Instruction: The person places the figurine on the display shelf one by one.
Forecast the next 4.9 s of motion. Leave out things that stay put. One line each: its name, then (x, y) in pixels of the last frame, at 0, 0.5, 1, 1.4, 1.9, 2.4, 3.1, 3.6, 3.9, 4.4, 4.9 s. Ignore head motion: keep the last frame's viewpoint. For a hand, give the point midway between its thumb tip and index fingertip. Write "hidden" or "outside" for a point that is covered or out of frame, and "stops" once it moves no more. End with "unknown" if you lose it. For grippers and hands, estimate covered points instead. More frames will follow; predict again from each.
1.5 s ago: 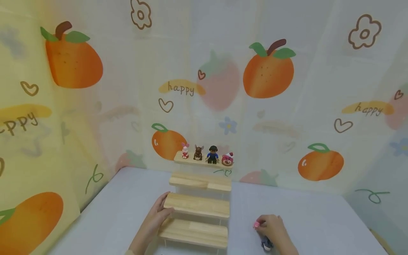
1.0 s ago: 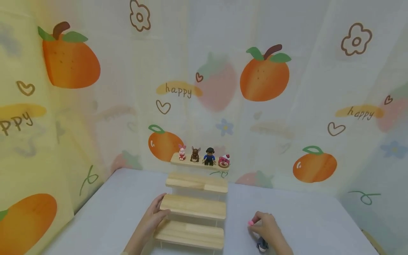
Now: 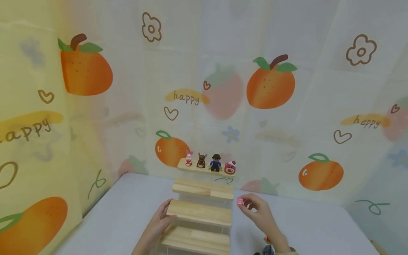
small pink figurine: (240, 202) (217, 188) (201, 186) (193, 184) (189, 182) (184, 181) stops
right hand: (235, 202) (212, 188) (197, 185) (188, 183) (184, 182) (180, 182) (180, 181) (191, 186) (201, 188) (227, 193) (254, 208)

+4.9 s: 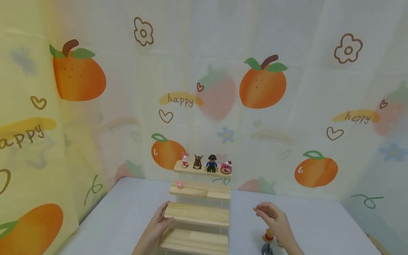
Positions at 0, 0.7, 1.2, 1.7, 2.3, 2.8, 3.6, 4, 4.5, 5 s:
blue-gray figurine: (267, 250) (267, 250) (267, 250) (267, 250) (256, 237) (238, 214) (207, 195) (199, 189) (197, 186) (194, 187)
right hand: (251, 207) (261, 232) (261, 241) (260, 244) (252, 232) (235, 212) (203, 195) (195, 192) (193, 189) (191, 188)

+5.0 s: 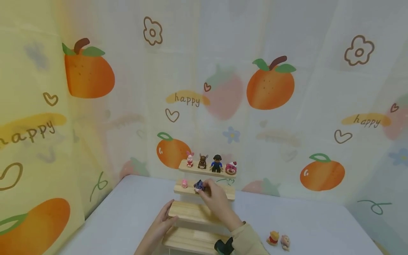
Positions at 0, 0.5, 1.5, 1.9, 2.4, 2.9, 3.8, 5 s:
Winnie the Pooh figurine: (273, 238) (273, 238) (273, 238) (273, 238) (273, 238) (273, 238) (273, 238) (278, 224)
right hand: (196, 188) (199, 186) (200, 187) (202, 189) (218, 198) (238, 210) (266, 225) (271, 220)

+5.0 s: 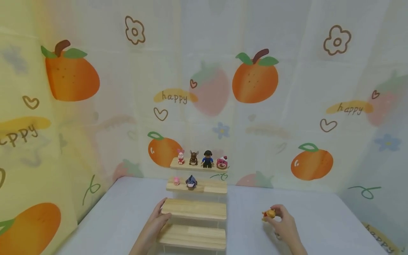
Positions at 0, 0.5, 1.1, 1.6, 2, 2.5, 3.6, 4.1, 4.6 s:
Winnie the Pooh figurine: (269, 214) (274, 210) (270, 205) (271, 203) (266, 202) (259, 195) (220, 184) (214, 183) (210, 182)
right hand: (263, 211) (268, 205) (266, 200) (266, 198) (262, 198) (256, 192) (217, 182) (212, 180) (208, 181)

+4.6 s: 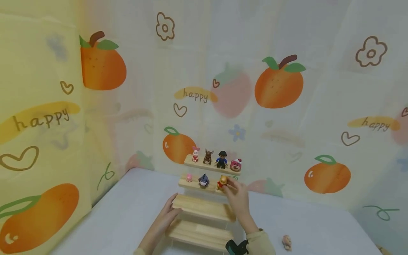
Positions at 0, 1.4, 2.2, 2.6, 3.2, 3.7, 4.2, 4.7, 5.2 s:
beige animal figurine: (287, 242) (287, 242) (287, 242) (286, 241) (281, 238) (264, 209) (250, 190) (242, 188) (237, 186)
right hand: (220, 181) (250, 192) (280, 230) (281, 239) (273, 237) (257, 206) (246, 189) (238, 187) (234, 186)

